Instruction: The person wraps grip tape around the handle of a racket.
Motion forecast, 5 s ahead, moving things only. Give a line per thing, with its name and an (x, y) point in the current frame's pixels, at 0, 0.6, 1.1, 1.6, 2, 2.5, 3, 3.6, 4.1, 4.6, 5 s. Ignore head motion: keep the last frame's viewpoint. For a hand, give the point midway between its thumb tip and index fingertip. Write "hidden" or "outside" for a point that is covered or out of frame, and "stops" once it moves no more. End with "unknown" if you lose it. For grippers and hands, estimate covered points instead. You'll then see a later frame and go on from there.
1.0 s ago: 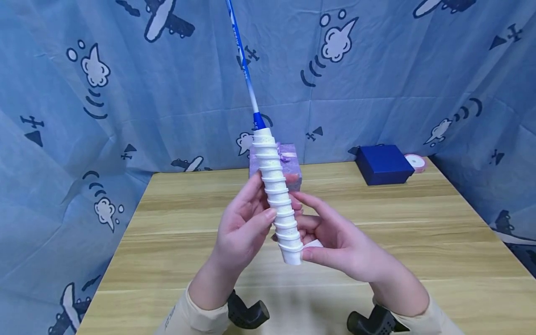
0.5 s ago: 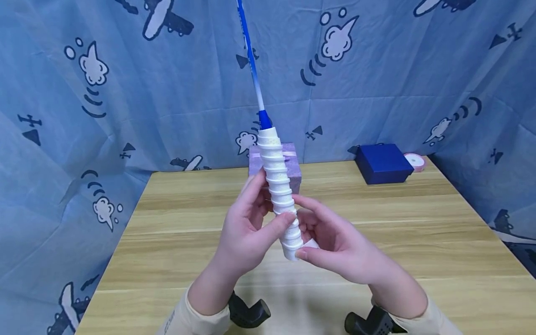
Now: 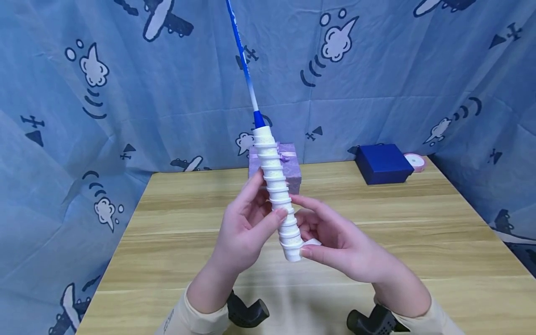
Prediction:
blue badminton racket with white grip: (261, 126) (257, 125) (258, 126) (257, 127) (264, 128) (271, 133) (262, 132) (252, 137) (249, 138) (248, 140) (257, 148)
left hand: (289, 187) (287, 187) (291, 189) (289, 188) (290, 190) (297, 198) (287, 190) (291, 194) (292, 194) (293, 197) (297, 199)
right hand: (303, 223) (305, 221) (307, 221) (304, 221) (304, 223) (298, 230) (298, 233) (304, 235) (307, 234) (309, 234) (321, 238)

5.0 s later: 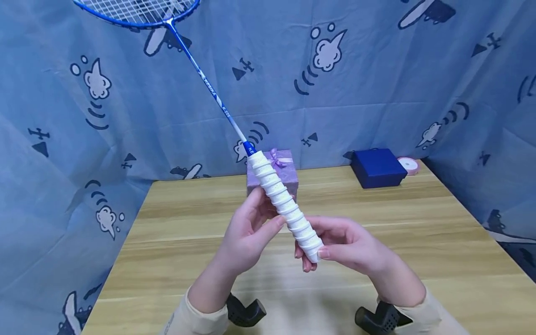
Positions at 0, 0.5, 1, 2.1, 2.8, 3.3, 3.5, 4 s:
blue badminton racket with white grip: (252, 153) (254, 176) (256, 195) (268, 240) (274, 249) (281, 254) (281, 256) (283, 259)
left hand: (291, 201) (263, 194) (277, 208) (288, 243) (295, 251) (299, 256) (299, 258) (299, 261)
right hand: (314, 237) (334, 246) (355, 255) (366, 246) (366, 247) (368, 244) (366, 245) (364, 250)

